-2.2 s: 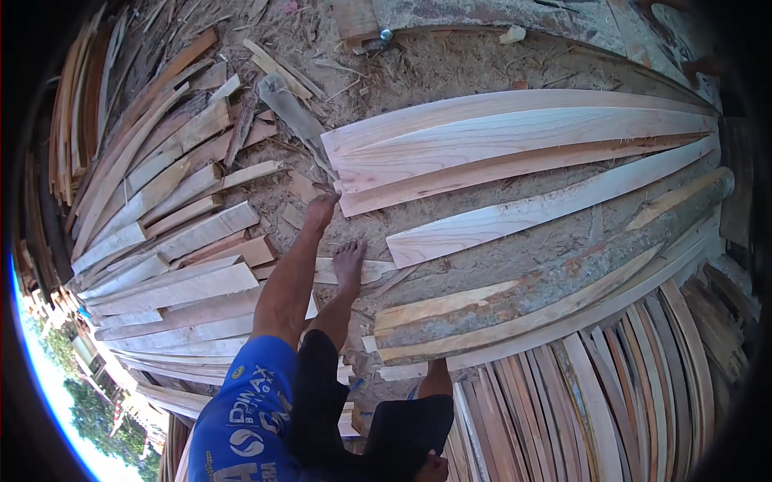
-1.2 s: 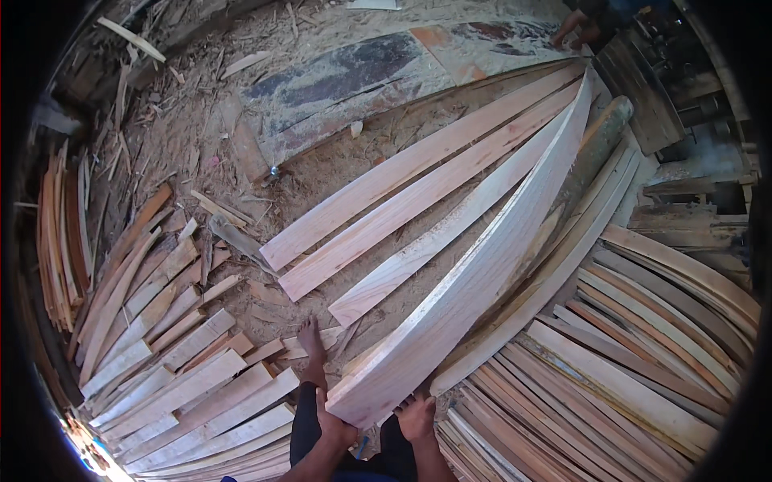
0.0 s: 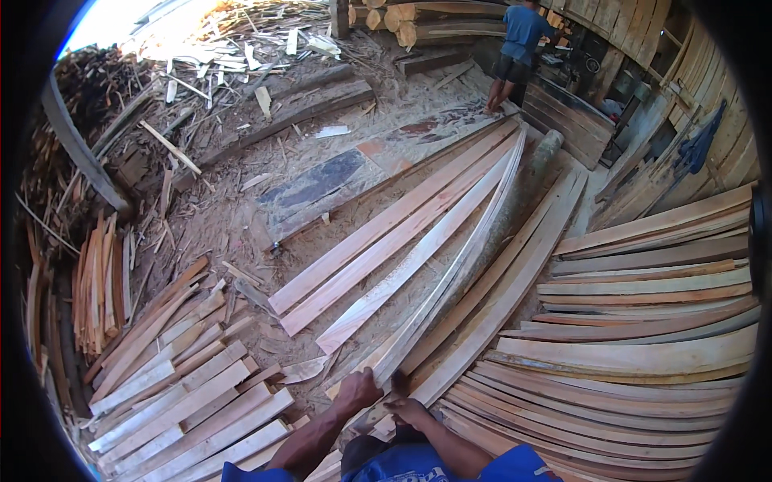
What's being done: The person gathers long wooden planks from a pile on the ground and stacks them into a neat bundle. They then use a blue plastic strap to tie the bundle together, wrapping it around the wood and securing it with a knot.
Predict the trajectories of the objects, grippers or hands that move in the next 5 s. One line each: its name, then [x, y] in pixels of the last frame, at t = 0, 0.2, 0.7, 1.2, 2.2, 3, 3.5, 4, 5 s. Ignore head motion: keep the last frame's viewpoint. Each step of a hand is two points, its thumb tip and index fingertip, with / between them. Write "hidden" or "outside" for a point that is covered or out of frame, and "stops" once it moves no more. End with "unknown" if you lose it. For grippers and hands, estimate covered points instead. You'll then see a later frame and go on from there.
long pale pink wooden planks with knots: [464, 263] [406, 327] outside outside outside outside outside outside outside
left hand: [380, 390]/[367, 378] [311, 481]/[298, 467] outside outside outside outside outside outside outside
right hand: [384, 405]/[389, 408] [407, 382]/[410, 354] outside outside [382, 383]/[392, 373] outside/[360, 476] outside outside outside

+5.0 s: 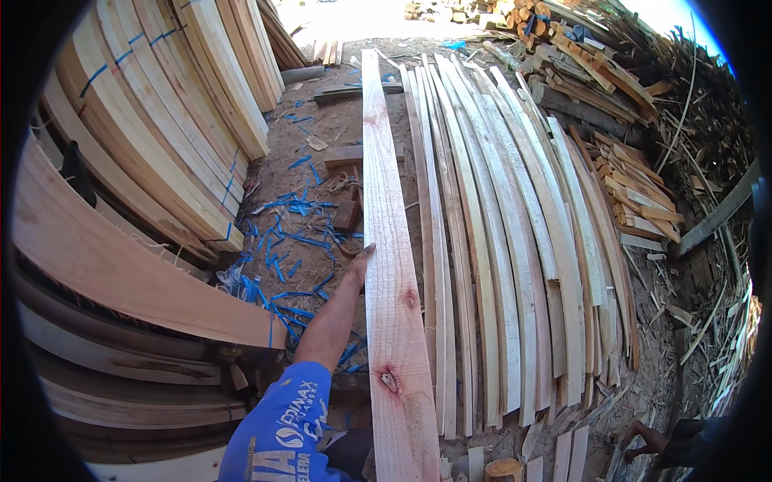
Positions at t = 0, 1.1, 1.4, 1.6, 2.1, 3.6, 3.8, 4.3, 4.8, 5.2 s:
long pale pink wooden planks with knots: [393, 289] [399, 259] [393, 257] [389, 288] [361, 307] [379, 336] [390, 347] [361, 316] [379, 326] [377, 330]
left hand: [377, 244]/[385, 248] [391, 394]/[395, 402] [378, 358]/[382, 369] [376, 371]/[367, 380] [376, 389]/[371, 390] [384, 415]/[382, 413] unknown
right hand: outside [435, 475]/[446, 475] [407, 435]/[414, 440] [402, 424]/[408, 425] [399, 472]/[387, 469] [407, 457]/[396, 441] [409, 454]/[399, 437] [432, 447]/[418, 437] [393, 434]/[405, 430] [394, 440]/[405, 434]

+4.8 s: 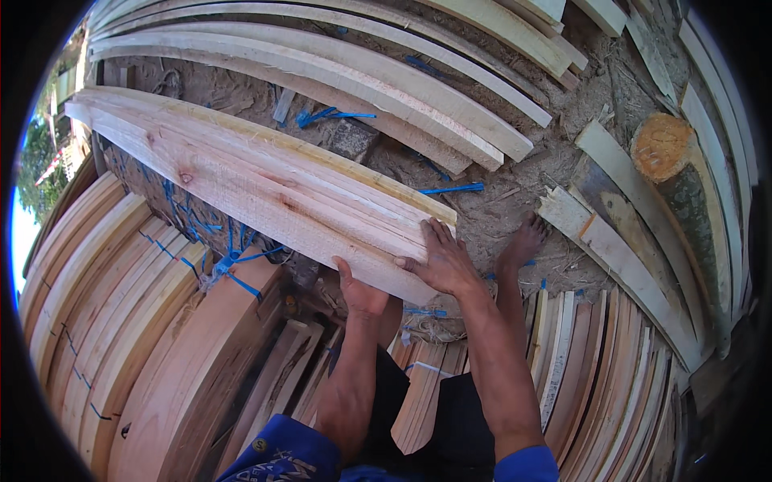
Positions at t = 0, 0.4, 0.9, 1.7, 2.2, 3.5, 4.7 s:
long pale pink wooden planks with knots: [217, 181] [211, 191] [269, 189] stops
long blue plastic strap: [256, 214] [256, 214] [256, 214] [256, 214] [256, 214] [257, 348] [200, 269]
left hand: [336, 260]/[362, 234] [343, 263]/[373, 240] [306, 251]/[305, 252] [301, 255]/[301, 250] [303, 275]/[301, 268] [293, 441]/[297, 444] [199, 160]/[192, 159]
right hand: [395, 267]/[432, 221] [413, 271]/[439, 225] [540, 367]/[542, 369] [353, 348]/[362, 345] [355, 326]/[359, 326] [185, 270]/[199, 258] [185, 262]/[196, 258]

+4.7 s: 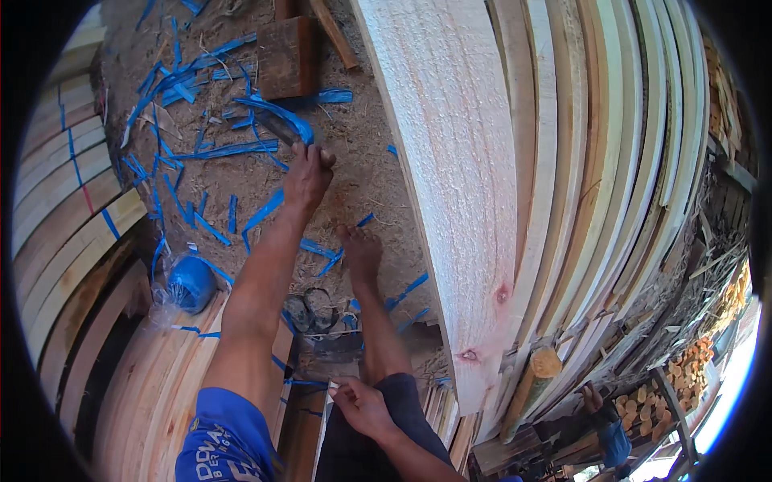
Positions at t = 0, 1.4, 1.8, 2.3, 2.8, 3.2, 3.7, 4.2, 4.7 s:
long blue plastic strap: [283, 368] [361, 263] [442, 236] [543, 286] [474, 317] [463, 311] [452, 312] [417, 336] [417, 344]
machete with brown handle: [287, 133] [425, 393] [415, 375] [424, 388] stops
left hand: [322, 174]/[312, 159] [453, 467]/[446, 467] [567, 404]/[560, 396] [557, 383]/[551, 380] [560, 367]/[560, 363] [508, 351]/[507, 343] [495, 364]/[497, 359] [475, 385]/[477, 376] [474, 391]/[475, 369]
right hand: [333, 391]/[338, 381] [425, 410]/[414, 409] [423, 392]/[412, 390] [443, 404]/[437, 400] [425, 442]/[422, 441] [403, 395]/[394, 395] [432, 405]/[422, 401] [440, 392]/[427, 389] [443, 396]/[423, 392]

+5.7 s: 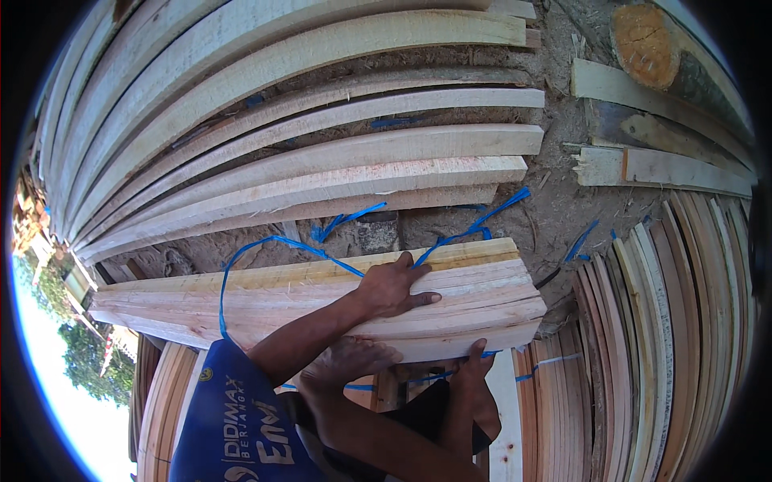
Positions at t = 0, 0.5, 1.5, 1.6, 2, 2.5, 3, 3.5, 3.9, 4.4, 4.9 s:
long blue plastic strap: [413, 265] [420, 256] [390, 258] [412, 308] [379, 287] [321, 295] [313, 303] [329, 285] [374, 290] [407, 325] [401, 301]
left hand: [436, 299]/[424, 270] [444, 288]/[429, 262] [319, 232]/[321, 226] [360, 341]/[379, 323] [389, 222]/[378, 224] [375, 210]/[375, 206] [376, 212]/[371, 209] [374, 225]/[369, 227] [196, 311]/[186, 328] [406, 304]/[382, 295] [441, 151]/[435, 166]
right hand: [484, 339]/[490, 335] [479, 340]/[490, 335] [419, 425]/[418, 428] [408, 430]/[410, 434] [527, 360]/[517, 337] [431, 257]/[421, 242] [414, 252]/[403, 240] [401, 280]/[392, 273] [411, 277]/[407, 276] [432, 342]/[428, 350] [493, 314]/[485, 324]

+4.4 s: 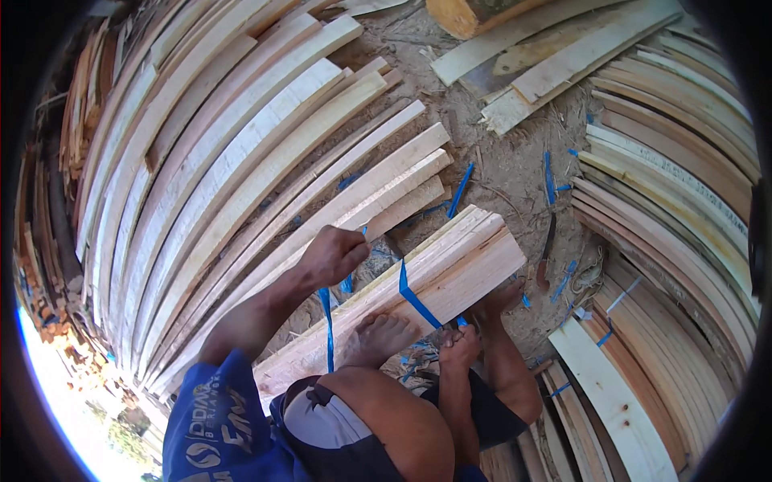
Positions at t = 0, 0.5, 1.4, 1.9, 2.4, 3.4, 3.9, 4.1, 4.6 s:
long blue plastic strap: [410, 296] [411, 293] [408, 290] [415, 295] [378, 312] [413, 296] [415, 297] [411, 296] [428, 287]
left hand: [367, 248]/[355, 254] [359, 168]/[364, 179] [273, 256]/[271, 266] [399, 260]/[394, 266] [421, 306]/[426, 300] [416, 321]/[418, 311] [404, 277]/[400, 285] [393, 251]/[404, 257] [421, 251]/[411, 247]
right hand: [464, 325]/[464, 333] [517, 284]/[515, 296] [471, 320]/[472, 331] [477, 396]/[474, 408] [363, 245]/[379, 256] [437, 327]/[423, 332] [435, 327]/[430, 338] [413, 350]/[383, 360] [411, 286]/[420, 290]

